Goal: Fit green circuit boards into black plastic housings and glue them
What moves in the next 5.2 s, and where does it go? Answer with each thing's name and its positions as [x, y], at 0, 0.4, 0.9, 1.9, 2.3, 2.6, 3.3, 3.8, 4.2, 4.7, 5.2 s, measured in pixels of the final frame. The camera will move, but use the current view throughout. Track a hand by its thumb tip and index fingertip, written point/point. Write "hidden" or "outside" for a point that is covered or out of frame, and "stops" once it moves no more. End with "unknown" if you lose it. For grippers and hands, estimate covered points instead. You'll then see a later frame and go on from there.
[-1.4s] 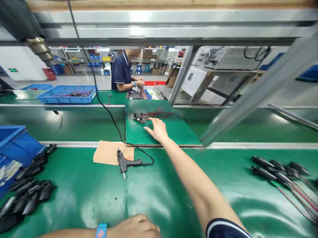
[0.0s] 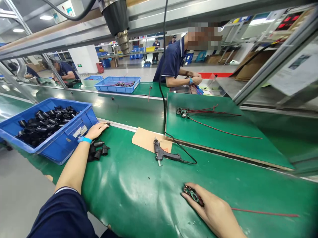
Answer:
black hot glue gun: [162, 153] [162, 153] [162, 153] [162, 153] [162, 153] [162, 153] [162, 153] [162, 153] [162, 153] [162, 153] [197, 170]
green circuit board with motor and wires: [192, 194] [192, 193] [197, 195] [196, 202] [185, 203] [184, 200] [187, 207] [180, 191] [176, 188] [157, 176] [150, 167]
black plastic housing: hidden hidden [119, 155] [169, 196] [167, 196] [175, 200] [176, 203] [175, 191] [166, 187] [148, 178] [143, 169]
black plastic housing: [107, 124] [126, 137] [130, 136] stops
left hand: [109, 125]/[109, 126] [122, 146]/[125, 140] [115, 151]/[123, 152] [181, 214]/[173, 196] [179, 214]/[179, 201] [181, 215]/[184, 198] [178, 208]/[185, 201] [178, 199]/[182, 190] [176, 193]/[174, 183] [158, 181]/[155, 175] [150, 171]/[148, 165]
right hand: [185, 194]/[185, 187] [186, 194]/[184, 185] [195, 197]/[187, 185] [185, 201]/[186, 192] [180, 209]/[177, 192] [193, 203]/[186, 192] [180, 208]/[177, 191] [188, 198]/[189, 194] [182, 198]/[179, 200] [175, 169]/[174, 160] [183, 173]/[190, 159]

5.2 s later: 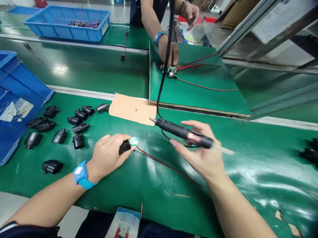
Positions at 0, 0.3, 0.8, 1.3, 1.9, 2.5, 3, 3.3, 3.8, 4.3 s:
black hot glue gun: [186, 134] [193, 162] [187, 164] [187, 163] [165, 150] [150, 122] stops
green circuit board with motor and wires: [133, 142] [137, 148] [139, 151] [139, 151] [138, 152] [139, 153] [144, 156] [143, 157] [144, 157] [140, 158]
black plastic housing: [125, 147] [129, 154] [131, 158] [131, 158] [130, 159] [128, 160] [137, 158] stops
left hand: [134, 147]/[130, 140] [136, 153]/[133, 145] [139, 158]/[136, 147] [138, 158]/[136, 147] [137, 158]/[136, 148] [139, 159]/[137, 150] [141, 164]/[146, 150] [143, 164]/[146, 151] [145, 164]/[149, 153] [142, 159]/[146, 153]
right hand: [171, 140]/[180, 123] [177, 151]/[181, 139] [175, 151]/[171, 139] [173, 154]/[169, 144] [169, 146]/[168, 133] [151, 157]/[145, 147] [153, 162]/[149, 158] [158, 166]/[149, 158] [152, 169]/[147, 159] [152, 165]/[151, 162]

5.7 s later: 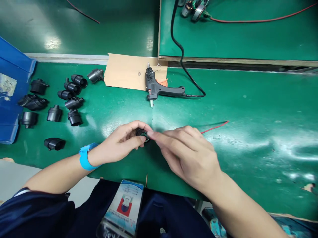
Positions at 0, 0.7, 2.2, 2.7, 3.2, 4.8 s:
green circuit board with motor and wires: [143, 135] [139, 138] [129, 170] [172, 158] hidden outside
black plastic housing: [142, 136] [138, 136] [135, 166] [169, 163] hidden outside
left hand: [147, 138]/[152, 134] [147, 140]/[150, 126] [146, 154]/[156, 153] [148, 127]/[156, 154] unknown
right hand: [160, 140]/[151, 134] [146, 144]/[148, 131] [165, 158]/[165, 160] [173, 169]/[171, 139] unknown

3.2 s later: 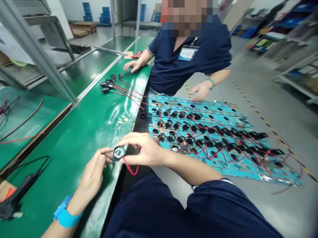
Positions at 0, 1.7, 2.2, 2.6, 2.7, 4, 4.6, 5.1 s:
green circuit board with motor and wires: [119, 152] [157, 98] [151, 98] hidden hidden hidden hidden hidden
black plastic housing: [119, 153] [157, 99] [152, 99] hidden hidden hidden hidden hidden
green circuit board with motor and wires: hidden hidden hidden hidden hidden [3, 218] [21, 226] [27, 224]
right hand: [120, 162]/[115, 147] [161, 106]/[160, 106] unknown

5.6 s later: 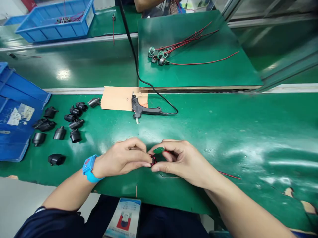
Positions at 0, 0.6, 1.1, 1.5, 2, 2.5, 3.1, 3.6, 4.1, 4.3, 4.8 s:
green circuit board with motor and wires: [156, 155] [160, 148] [169, 143] [185, 135] [164, 145] [158, 148] [159, 147] [156, 148] [157, 148] [159, 147] [163, 150]
black plastic housing: [94, 102] [94, 102] [101, 106] [152, 144] [150, 147] [147, 149] [154, 149] [153, 150] [154, 149] [156, 149] [155, 153]
left hand: [146, 164]/[152, 164] [89, 101]/[83, 96] [104, 112]/[99, 101] [158, 153]/[154, 139] [167, 156]/[145, 147] [153, 154]/[155, 145] [161, 159]/[158, 147] [158, 158]/[156, 147] [158, 157]/[156, 147] [160, 158]/[159, 146] [160, 158]/[165, 149]
right hand: [149, 168]/[150, 159] [156, 156]/[154, 145] [165, 150]/[164, 140] [180, 141]/[182, 129] [161, 149]/[163, 139] [157, 152]/[155, 142] [169, 144]/[162, 141] [164, 148]/[154, 142] [160, 160]/[153, 142] [169, 154]/[158, 139] [161, 157]/[160, 144]

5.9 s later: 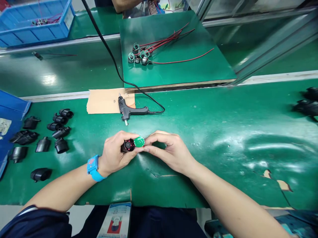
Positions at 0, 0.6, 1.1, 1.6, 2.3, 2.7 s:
black hot glue gun: [128, 110] [125, 110] [196, 129] [182, 141] [181, 141] [151, 122]
right hand: [142, 148]/[142, 148] [138, 114]/[129, 106] [168, 130]/[178, 111] [170, 132]/[165, 120] [175, 134]/[166, 126] [154, 127]/[154, 112]

